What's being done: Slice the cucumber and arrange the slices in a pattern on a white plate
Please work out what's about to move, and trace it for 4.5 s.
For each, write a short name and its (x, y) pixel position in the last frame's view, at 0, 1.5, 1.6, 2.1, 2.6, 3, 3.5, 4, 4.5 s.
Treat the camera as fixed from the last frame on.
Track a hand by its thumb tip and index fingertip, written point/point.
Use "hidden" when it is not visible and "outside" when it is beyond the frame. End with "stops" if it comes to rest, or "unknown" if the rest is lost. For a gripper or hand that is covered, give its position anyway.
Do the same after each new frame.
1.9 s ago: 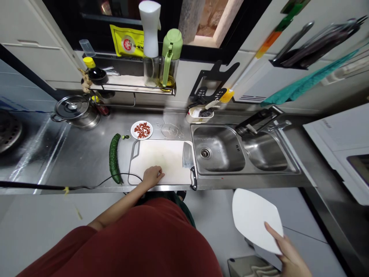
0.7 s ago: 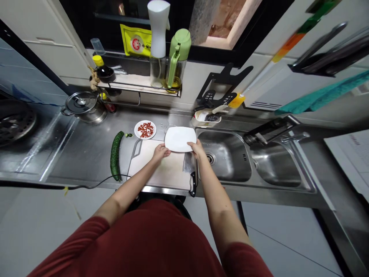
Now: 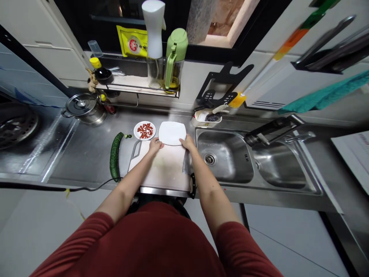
long green cucumber: (114, 157) (114, 157) (114, 157) (114, 157) (114, 157) (114, 157) (113, 153) (117, 152) (131, 160)
left hand: (162, 143)/(161, 139) (162, 142)/(160, 137) (162, 142)/(160, 137) (162, 141)/(159, 138) (145, 138)/(143, 136) (124, 140)/(120, 138) (120, 147)/(113, 141) (123, 149)/(120, 141) (144, 158)/(146, 150)
right hand: (180, 139)/(184, 135) (180, 139)/(185, 137) (180, 139)/(185, 137) (184, 140)/(188, 138) (189, 169)/(193, 166) stops

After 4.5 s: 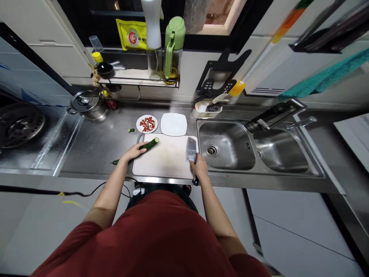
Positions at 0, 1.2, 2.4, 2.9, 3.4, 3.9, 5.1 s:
long green cucumber: (136, 152) (146, 153) stops
black-handled kitchen knife: (192, 158) (192, 158) (174, 157) (174, 157) (175, 159) (174, 158) (171, 155)
left hand: (148, 150)/(150, 142) (161, 156)/(163, 150) (164, 158)/(167, 153) stops
right hand: (191, 161)/(197, 154) (191, 160)/(197, 154) (178, 162)/(177, 160) (177, 163)/(176, 161) (180, 167)/(178, 165) (178, 164)/(176, 162) (176, 161)/(173, 160)

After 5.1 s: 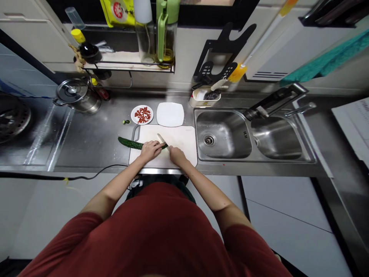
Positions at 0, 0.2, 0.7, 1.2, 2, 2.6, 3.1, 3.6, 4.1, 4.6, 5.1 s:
black-handled kitchen knife: (167, 146) (169, 148) (168, 148) (168, 147) (167, 146) (168, 148) (169, 149) (167, 146) (171, 152) (173, 151) (176, 150)
left hand: (161, 149)/(164, 144) (161, 149)/(164, 144) (161, 148)/(164, 144) (161, 148)/(164, 144) (161, 149)/(164, 144) (161, 148)/(164, 144) (161, 148)/(164, 144) (161, 149)/(164, 145) (161, 149)/(164, 145) (161, 149)/(163, 145) (155, 138)/(156, 136)
right hand: (172, 152)/(170, 151) (174, 154)/(171, 152) (173, 154)/(171, 152) (172, 152)/(170, 151) (172, 152)/(169, 150) (174, 154)/(171, 152) (175, 155)/(172, 153) (173, 152)/(170, 150) (177, 160)/(175, 157) (180, 158)/(177, 156) (180, 152)/(177, 149)

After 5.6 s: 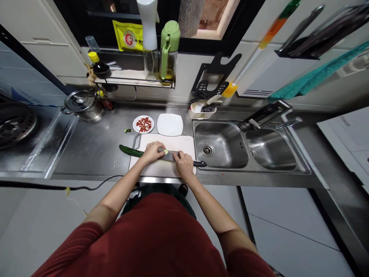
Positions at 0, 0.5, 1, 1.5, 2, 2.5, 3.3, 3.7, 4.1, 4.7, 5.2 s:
black-handled kitchen knife: (177, 158) (179, 158) (180, 158) (181, 157) (175, 157) (170, 157) (172, 161) (171, 160) (170, 159) (170, 160) (167, 155)
thin round cucumber slice: (166, 152) (146, 139) (144, 136) stops
left hand: (166, 152)/(165, 150) (146, 140)/(145, 138) (142, 137)/(142, 135) (143, 137)/(143, 135) (160, 153)/(161, 152) (163, 156)/(165, 154) stops
right hand: (177, 158)/(174, 153) (183, 160)/(179, 155) (184, 161)/(180, 156) (184, 160)/(182, 155) (178, 161)/(177, 161) (175, 162)/(173, 161) (177, 167)/(175, 165) (176, 166)/(174, 164) (175, 163)/(173, 162) (175, 164)/(173, 163) (172, 159)/(170, 158)

